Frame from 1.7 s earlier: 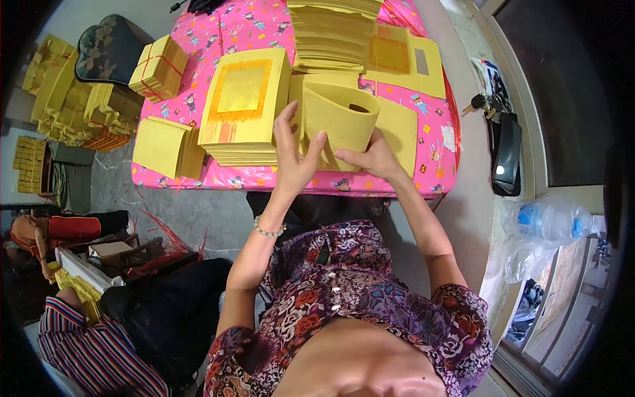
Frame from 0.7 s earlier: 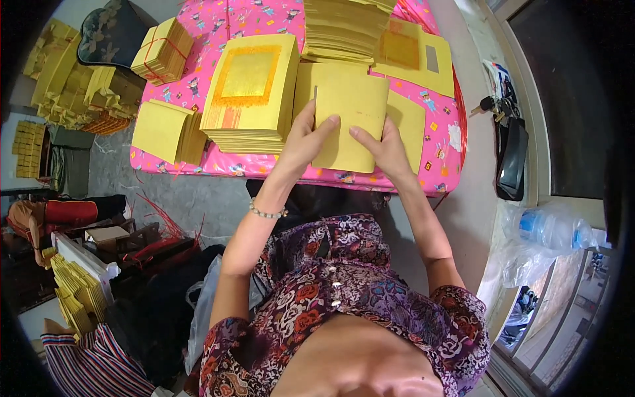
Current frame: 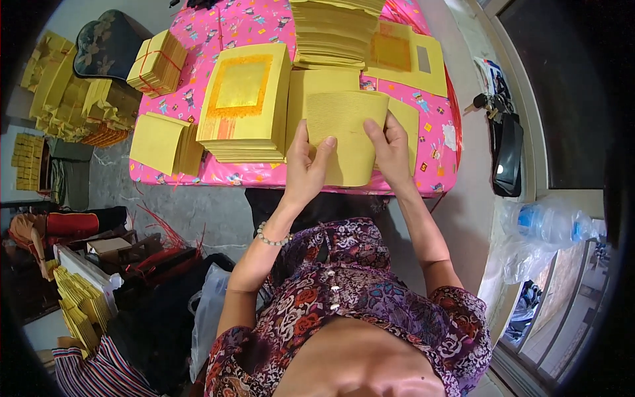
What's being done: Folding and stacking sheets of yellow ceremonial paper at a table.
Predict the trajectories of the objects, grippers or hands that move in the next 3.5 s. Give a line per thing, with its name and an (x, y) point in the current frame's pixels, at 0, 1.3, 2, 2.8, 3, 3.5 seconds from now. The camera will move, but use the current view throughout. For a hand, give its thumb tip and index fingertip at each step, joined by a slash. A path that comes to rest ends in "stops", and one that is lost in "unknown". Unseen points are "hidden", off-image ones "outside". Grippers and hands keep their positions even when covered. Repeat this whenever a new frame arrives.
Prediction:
yellow ceremonial paper with silver foil square: (345, 136) (392, 120) (403, 134) (398, 139) stops
left hand: (333, 137)/(328, 118) (375, 109)/(374, 96) (386, 126)/(378, 116) (384, 133)/(371, 120) stops
right hand: (366, 121)/(361, 109) (401, 132)/(392, 134) (410, 160)/(407, 169) (408, 143)/(422, 122) (404, 142)/(417, 120) (405, 136)/(417, 115)

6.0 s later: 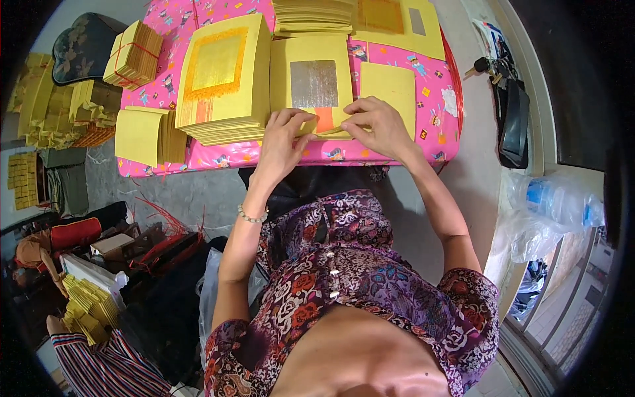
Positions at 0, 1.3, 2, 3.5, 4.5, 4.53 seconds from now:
yellow ceremonial paper with silver foil square: (313, 85) (338, 91) (333, 101) (343, 103) (359, 106) (358, 106)
left hand: (310, 135)/(312, 119) (314, 111)/(319, 103) (315, 97)/(316, 78) (327, 108)/(319, 81) (345, 98)/(345, 78) (346, 96)/(346, 77)

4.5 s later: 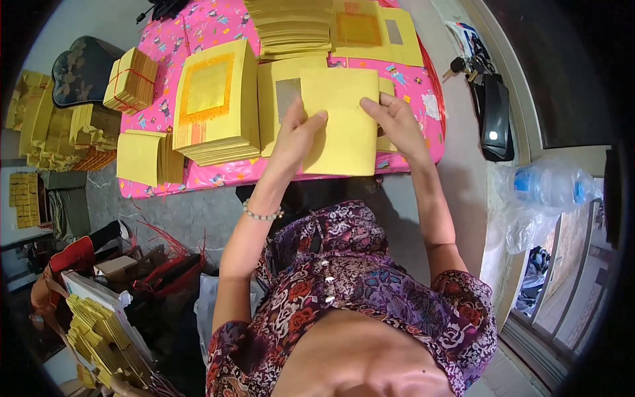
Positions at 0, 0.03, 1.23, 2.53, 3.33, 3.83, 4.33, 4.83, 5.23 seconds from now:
yellow ceremonial paper with silver foil square: (339, 120) (339, 121) (390, 108) (379, 114) (362, 109) stops
left hand: (327, 114)/(326, 95) (328, 112)/(327, 94) (362, 103)/(356, 90) (361, 108)/(346, 101) (313, 127)/(312, 108) (299, 156)/(296, 138) (295, 153)/(297, 144) stops
right hand: (370, 96)/(360, 103) (367, 100)/(359, 108) (398, 118)/(390, 121) (389, 102)/(399, 104) (377, 108)/(383, 90) (335, 153)/(334, 136) (333, 145)/(337, 141) stops

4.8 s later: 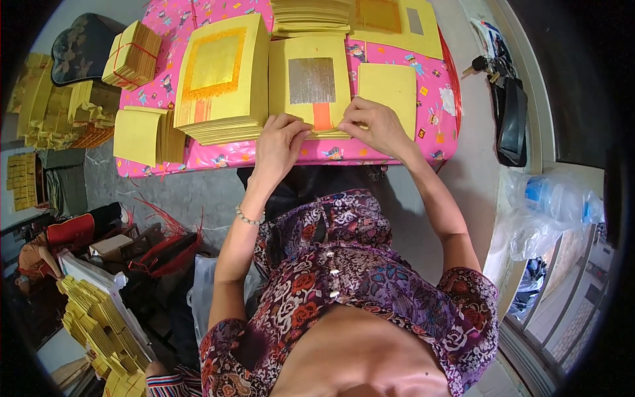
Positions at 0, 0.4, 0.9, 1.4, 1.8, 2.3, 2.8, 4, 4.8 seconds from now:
yellow ceremonial paper with silver foil square: (312, 83) (311, 84) (310, 83) (310, 77) (336, 98) (337, 106) (337, 101) (335, 97) (342, 93)
left hand: (304, 133)/(307, 127) (305, 134)/(308, 128) (304, 133)/(308, 127) (302, 119)/(309, 107) (317, 116)/(321, 113) (316, 104)/(316, 88) (320, 95)/(323, 76) (319, 105)/(315, 84) (330, 86)/(332, 70)
right hand: (346, 127)/(349, 125) (345, 127)/(349, 125) (345, 126)/(349, 124) (344, 114)/(356, 85) (347, 123)/(346, 76) (338, 117)/(338, 85) (337, 104)/(341, 78) (339, 109)/(343, 84) (346, 79)/(343, 74)

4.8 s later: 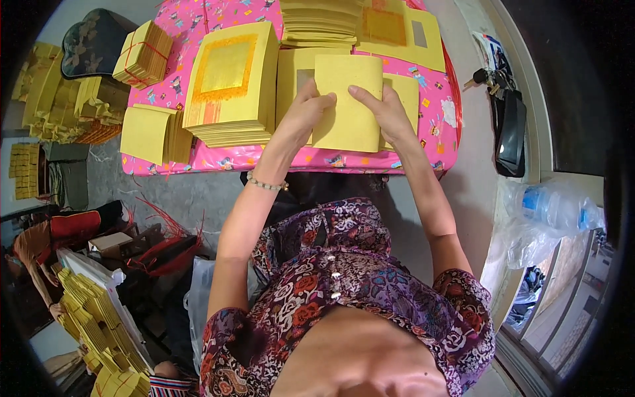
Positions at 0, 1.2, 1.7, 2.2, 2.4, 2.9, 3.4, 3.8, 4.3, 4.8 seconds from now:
yellow ceremonial paper with silver foil square: (347, 102) (386, 125) (406, 127) (400, 124) (407, 131) (419, 115) (402, 113) (404, 114) (396, 113) (400, 105)
left hand: (336, 95)/(338, 80) (351, 111)/(350, 86) (360, 109)/(361, 86) (343, 110)/(340, 87) (347, 115)/(343, 89) (383, 94)/(381, 80) (379, 101)/(369, 95) (380, 103)/(365, 96) (373, 102)/(361, 89) (313, 145)/(313, 125)
right hand: (352, 89)/(349, 84) (387, 111)/(376, 113) (389, 132)/(379, 132) (374, 157)/(367, 156) (388, 148)/(381, 149) (416, 100)/(408, 105) (406, 103)/(412, 109) (407, 106)/(419, 97) (404, 110)/(415, 90) (379, 114)/(384, 100)

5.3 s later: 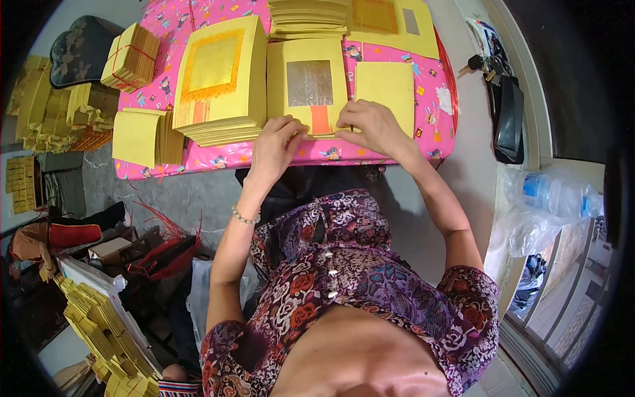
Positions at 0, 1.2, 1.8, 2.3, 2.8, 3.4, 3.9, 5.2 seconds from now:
yellow ceremonial paper with silver foil square: (309, 85) (312, 83) (342, 84) (342, 97) (334, 102) (340, 93) (350, 96) (405, 99)
left hand: (301, 136)/(302, 128) (306, 132)/(309, 117) (307, 113)/(312, 104) (310, 104)/(287, 78) (310, 97)/(316, 85) (320, 101)/(319, 80) (328, 104)/(324, 80) (362, 81)/(364, 70)
right hand: (343, 134)/(346, 126) (342, 120)/(346, 116) (348, 105)/(354, 64) (339, 115)/(337, 86) (338, 97)/(337, 84) (340, 105)/(342, 84) (356, 93)/(353, 80) (392, 102)/(387, 112)

